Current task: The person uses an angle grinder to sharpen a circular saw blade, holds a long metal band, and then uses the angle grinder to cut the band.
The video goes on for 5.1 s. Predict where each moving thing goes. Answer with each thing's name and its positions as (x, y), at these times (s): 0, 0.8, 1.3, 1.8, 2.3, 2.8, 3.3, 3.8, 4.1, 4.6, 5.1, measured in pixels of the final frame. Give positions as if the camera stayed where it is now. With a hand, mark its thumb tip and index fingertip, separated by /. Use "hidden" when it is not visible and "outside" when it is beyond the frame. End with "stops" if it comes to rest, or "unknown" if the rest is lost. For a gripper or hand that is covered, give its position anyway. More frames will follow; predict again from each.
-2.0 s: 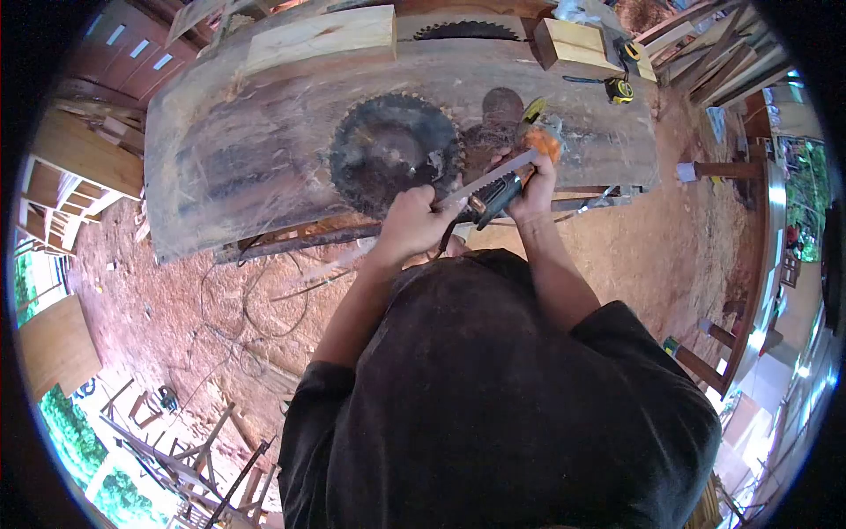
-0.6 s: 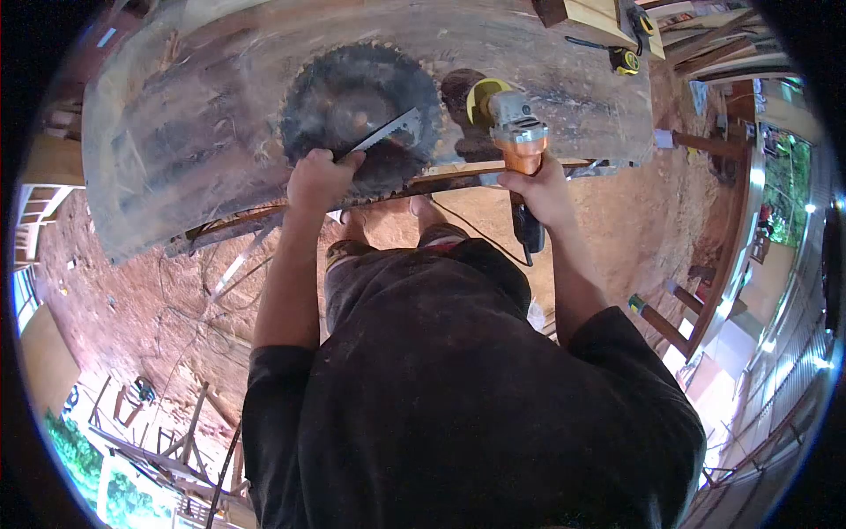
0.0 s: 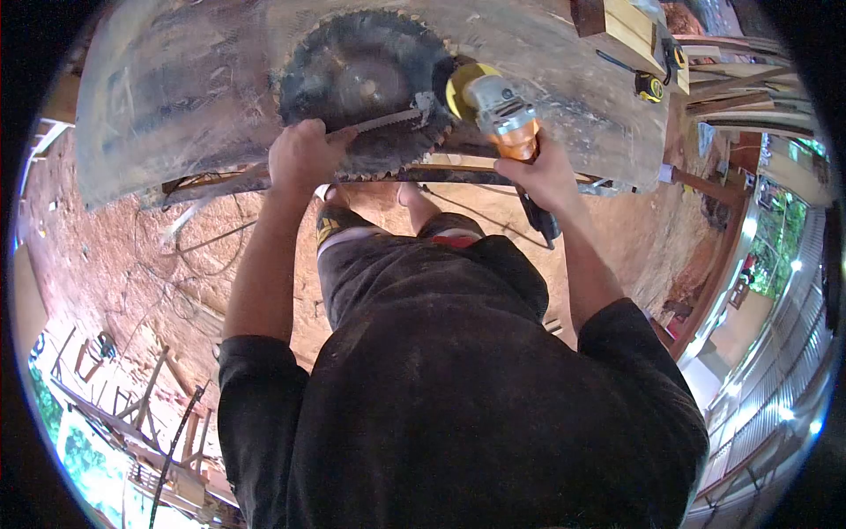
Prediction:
orange angle grinder: (513, 132) (485, 115) (483, 116) (503, 107) (483, 115) (477, 113) stops
long toothed metal band: (293, 148) (280, 141) (277, 140) (284, 137) (289, 145) (284, 139) (279, 135) (277, 134) (276, 134) (277, 133) (286, 145)
left hand: (354, 129)/(319, 140) (350, 121)/(316, 128) (347, 121)/(313, 125) (349, 119)/(318, 124) (359, 124)/(323, 125) (357, 120)/(322, 119) stops
right hand: (500, 157)/(515, 136) (490, 146)/(501, 106) (489, 145)/(496, 105) (499, 140)/(507, 101) (484, 141)/(496, 102) (481, 135)/(494, 103) (486, 139)/(490, 107) (483, 137)/(486, 104) (478, 136)/(485, 108) (480, 136)/(491, 109) (482, 141)/(499, 109)

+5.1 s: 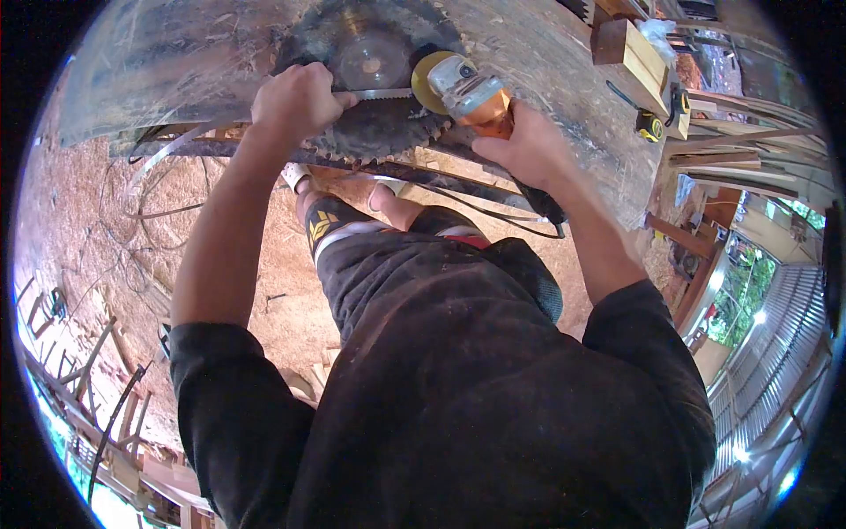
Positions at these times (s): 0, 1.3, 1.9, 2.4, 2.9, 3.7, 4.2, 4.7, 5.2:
right hand: (483, 142)/(506, 115) (476, 134)/(497, 116) (476, 134)/(496, 112) (476, 134)/(491, 104) (480, 122)/(499, 94) (468, 129)/(493, 106) (469, 131)/(489, 110) (471, 131)/(490, 105) (472, 141)/(489, 114)

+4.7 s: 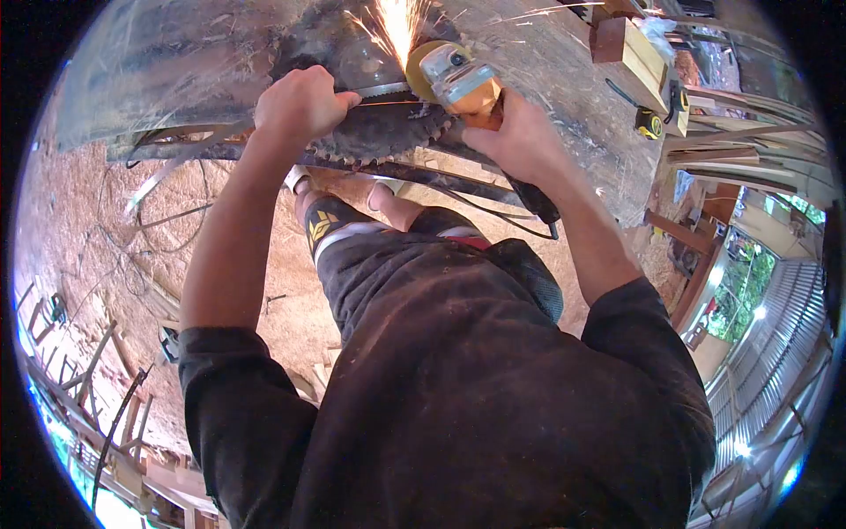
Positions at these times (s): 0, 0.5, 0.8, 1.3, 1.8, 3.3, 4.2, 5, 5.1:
orange angle grinder: (476, 98) (473, 107) (472, 107) (473, 103) (506, 96) (494, 98) stops
long toothed metal band: (275, 115) (273, 115) (274, 114) (274, 112) (270, 108) (292, 91) stops
left hand: (356, 94)/(315, 93) (354, 94)/(314, 94) (355, 96)/(315, 94) (355, 91)/(316, 90) (353, 93)/(316, 90) (371, 89)/(348, 78) (381, 88)/(341, 85) (375, 90)/(345, 85) (375, 92)/(345, 87)
right hand: (472, 130)/(491, 104) (473, 140)/(489, 113) (474, 139)/(493, 111) (471, 136)/(492, 107) (493, 120)/(515, 104) (493, 125)/(505, 94) (494, 131)/(503, 100) stops

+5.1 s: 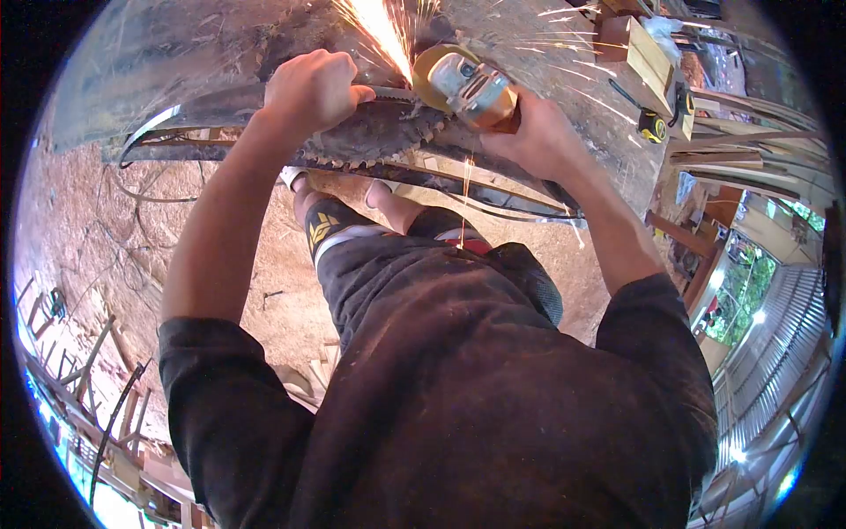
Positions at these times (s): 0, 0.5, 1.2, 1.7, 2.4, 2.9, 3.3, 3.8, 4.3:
orange angle grinder: (489, 103) (490, 97) (491, 99) (489, 107) (490, 95) (502, 99) (485, 111) (512, 111) (542, 103)
long toothed metal band: (280, 90) (280, 89) (279, 88) (279, 87) (281, 89) (280, 128) (280, 129) (268, 139) (268, 159)
left hand: (365, 92)/(334, 87) (364, 90)/(331, 87) (366, 88)/(336, 84) (366, 90)/(335, 85) (366, 93)/(336, 87) (373, 102)/(333, 106) (375, 101)/(334, 105) (366, 111)/(349, 108) (360, 130)/(341, 131)
right hand: (490, 135)/(498, 103) (495, 127)/(503, 93) (495, 129)/(506, 97) (494, 139)/(501, 104) (487, 129)/(499, 94) (490, 127)/(506, 102) (476, 137)/(496, 114) (486, 123)/(498, 117) (524, 123)/(532, 93)

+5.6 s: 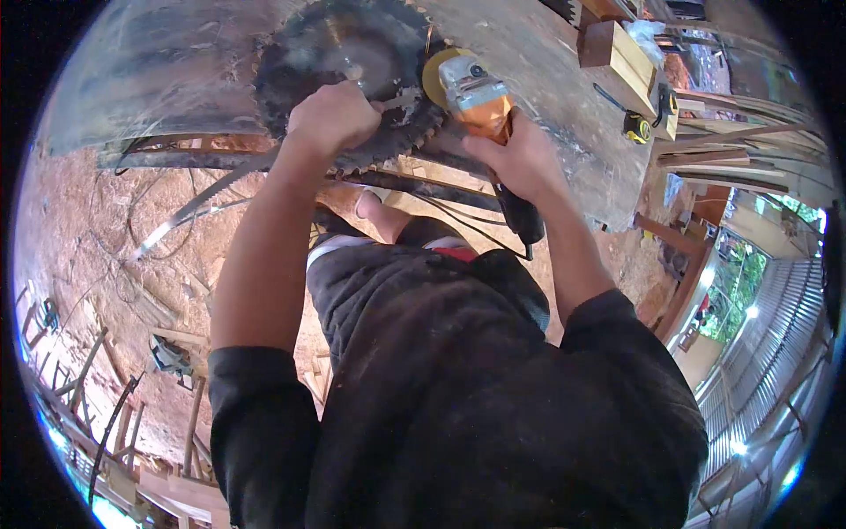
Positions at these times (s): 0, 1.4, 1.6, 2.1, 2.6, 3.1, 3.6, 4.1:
long toothed metal band: (286, 151) (287, 148) (286, 144) (287, 143) (288, 143) (288, 128) (294, 95) (288, 88)
left hand: (377, 101)/(349, 103) (380, 103)/(349, 113) (379, 103)/(349, 109) (378, 103)/(349, 106) (378, 103)/(349, 110) (375, 99)/(345, 93) (378, 88)/(344, 89) (371, 89)/(342, 86)

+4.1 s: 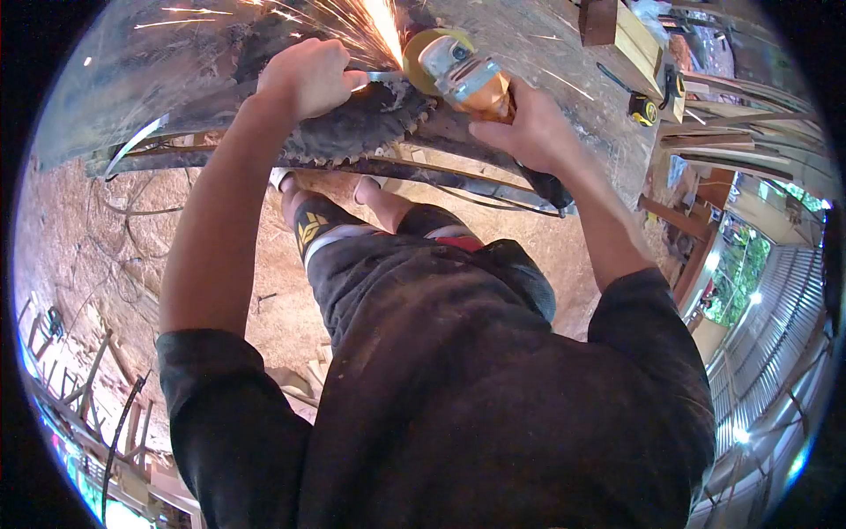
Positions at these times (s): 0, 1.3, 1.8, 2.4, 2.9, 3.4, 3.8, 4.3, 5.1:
orange angle grinder: (482, 93) (482, 97) (485, 91) (519, 86) (506, 112) (473, 108) (471, 101) (478, 102) (468, 91)
long toothed metal band: (271, 79) (272, 84) (272, 84) (272, 107) (285, 142) (280, 143) (278, 141) stops
left hand: (358, 74)/(328, 72) (360, 73)/(327, 75) (360, 73)/(326, 75) (362, 79)/(331, 85) (364, 89)/(330, 99) stops
right hand: (476, 122)/(496, 88) (481, 132)/(497, 91) (483, 123)/(501, 92) (500, 104)/(517, 97) (488, 135)/(508, 116) (459, 136)/(476, 112) (459, 132)/(477, 110) (462, 131)/(485, 110) (449, 121)/(479, 96)

